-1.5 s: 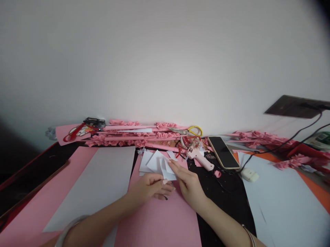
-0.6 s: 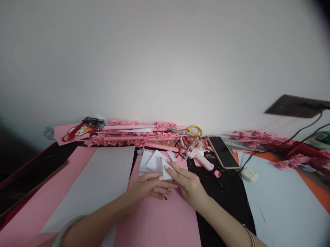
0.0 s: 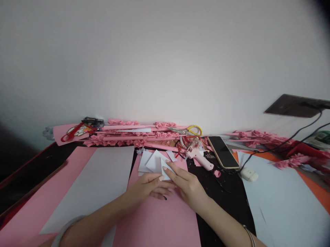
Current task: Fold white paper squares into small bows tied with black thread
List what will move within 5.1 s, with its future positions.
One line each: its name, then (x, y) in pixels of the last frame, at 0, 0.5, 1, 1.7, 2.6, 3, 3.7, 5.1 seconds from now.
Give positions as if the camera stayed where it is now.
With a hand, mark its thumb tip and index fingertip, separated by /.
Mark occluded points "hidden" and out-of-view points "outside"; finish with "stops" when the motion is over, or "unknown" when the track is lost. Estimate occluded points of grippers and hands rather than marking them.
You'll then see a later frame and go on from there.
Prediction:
white paper square: (167, 172) (166, 172) (171, 179) (173, 185) (167, 177) (166, 176) (174, 202) (164, 172)
left hand: (165, 176)/(171, 182) (166, 176)/(171, 182) (168, 181)/(172, 193) (167, 184)/(172, 199) (164, 176)/(162, 187) (162, 172)/(161, 184) (168, 200)/(163, 212) (162, 171)/(159, 183)
right hand: (176, 180)/(165, 169) (175, 180)/(164, 169) (175, 174)/(170, 171) (169, 181)/(173, 190) (170, 177)/(174, 190) (170, 180)/(179, 193) (171, 182)/(177, 193) (169, 178)/(162, 166)

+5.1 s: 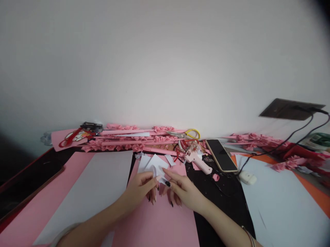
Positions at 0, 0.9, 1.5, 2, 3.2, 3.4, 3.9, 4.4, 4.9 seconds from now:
white paper square: (162, 177) (164, 181) (167, 181) (167, 183) (167, 192) (166, 188) (164, 195) (167, 190) (170, 187)
left hand: (160, 176)/(157, 188) (162, 180)/(164, 186) (159, 178)/(165, 173) (163, 181)/(165, 173) (165, 185)/(161, 190) (164, 182)/(160, 187) (164, 185)/(156, 193) (161, 179)/(146, 189) (163, 195)/(167, 185)
right hand: (167, 183)/(160, 170) (167, 184)/(166, 190) (174, 177)/(169, 172) (170, 180)/(168, 172) (170, 178)/(183, 190) (176, 169)/(183, 186) (167, 183)/(174, 193) (172, 177)/(180, 188) (174, 175)/(182, 187)

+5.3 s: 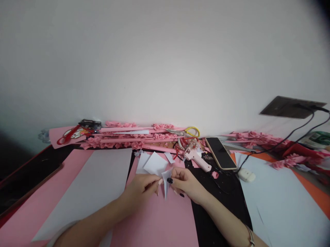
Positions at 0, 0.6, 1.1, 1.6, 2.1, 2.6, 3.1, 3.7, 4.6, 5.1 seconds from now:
left hand: (159, 181)/(158, 194) (158, 178)/(158, 187) (161, 180)/(160, 160) (162, 182)/(164, 167) (163, 178)/(165, 175) (161, 177)/(166, 177) (155, 177)/(162, 175) (162, 179)/(163, 175) (161, 180)/(166, 176) (159, 180)/(167, 173)
right hand: (169, 178)/(176, 182) (172, 184)/(168, 172) (172, 191)/(169, 174) (172, 180)/(173, 167) (165, 179)/(165, 183) (168, 178)/(164, 179) (172, 179)/(165, 172) (167, 179)/(161, 174) stops

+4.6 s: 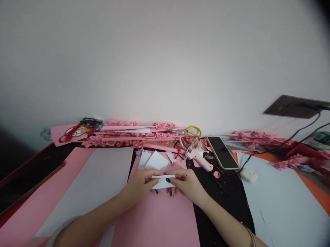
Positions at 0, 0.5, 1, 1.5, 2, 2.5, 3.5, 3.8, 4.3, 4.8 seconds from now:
white paper square: (163, 182) (163, 181) (164, 180) (163, 180) (163, 180) (163, 180) (164, 181) (166, 185) (168, 191) (167, 187)
left hand: (162, 179)/(167, 175) (161, 179)/(168, 173) (161, 179)/(168, 172) (160, 180)/(168, 172) (161, 181)/(168, 172) (161, 183)/(168, 175) (159, 180)/(163, 179) (161, 184)/(164, 179) (163, 189)/(165, 183) (164, 186)/(164, 179)
right hand: (167, 179)/(162, 175) (168, 179)/(163, 173) (168, 179)/(163, 172) (168, 179)/(163, 172) (168, 179)/(163, 172) (167, 181)/(163, 174) (167, 181)/(164, 176) (167, 182)/(166, 186) (168, 184)/(181, 191) (169, 178)/(184, 188)

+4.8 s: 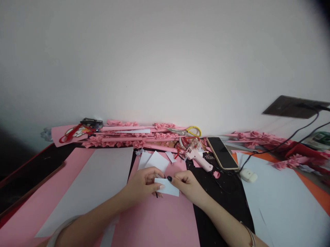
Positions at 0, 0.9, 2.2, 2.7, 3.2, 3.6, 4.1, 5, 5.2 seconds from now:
white paper square: (167, 187) (162, 187) (167, 179) (166, 178) (164, 178) stops
left hand: (164, 186)/(164, 179) (162, 179)/(155, 187) (161, 177)/(167, 175) (162, 176)/(165, 178) (161, 175)/(167, 169) (156, 173)/(162, 175) (162, 176)/(165, 172) stops
right hand: (169, 177)/(184, 188) (167, 183)/(170, 192) (167, 183)/(168, 181) (169, 175)/(171, 179) (170, 175)/(167, 174) (176, 175)/(169, 175) (170, 176)/(167, 172) (167, 178)/(162, 174) (168, 178)/(162, 173)

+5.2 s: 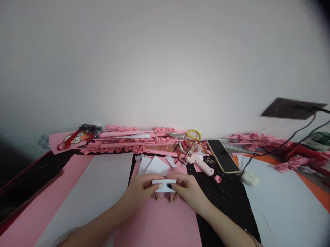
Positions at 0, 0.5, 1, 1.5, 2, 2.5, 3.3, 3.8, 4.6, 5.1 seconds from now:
white paper square: (164, 186) (164, 187) (165, 200) (165, 199) (164, 191) (162, 194) (168, 184) (167, 185) (165, 179) (166, 183)
left hand: (162, 185)/(167, 179) (163, 188)/(164, 190) (163, 200)/(164, 205) (166, 200)/(163, 204) (163, 192)/(162, 195) (162, 187)/(158, 197) (160, 182)/(154, 180) (163, 192)/(163, 182) (160, 177)/(163, 182) (163, 183)/(165, 179)
right hand: (168, 185)/(163, 180) (167, 186)/(163, 183) (167, 193)/(167, 198) (167, 189)/(180, 196) (170, 184)/(172, 191) (169, 187)/(172, 196) (172, 178)/(175, 182) (172, 178)/(171, 179) (173, 177)/(169, 181) (172, 181)/(169, 185)

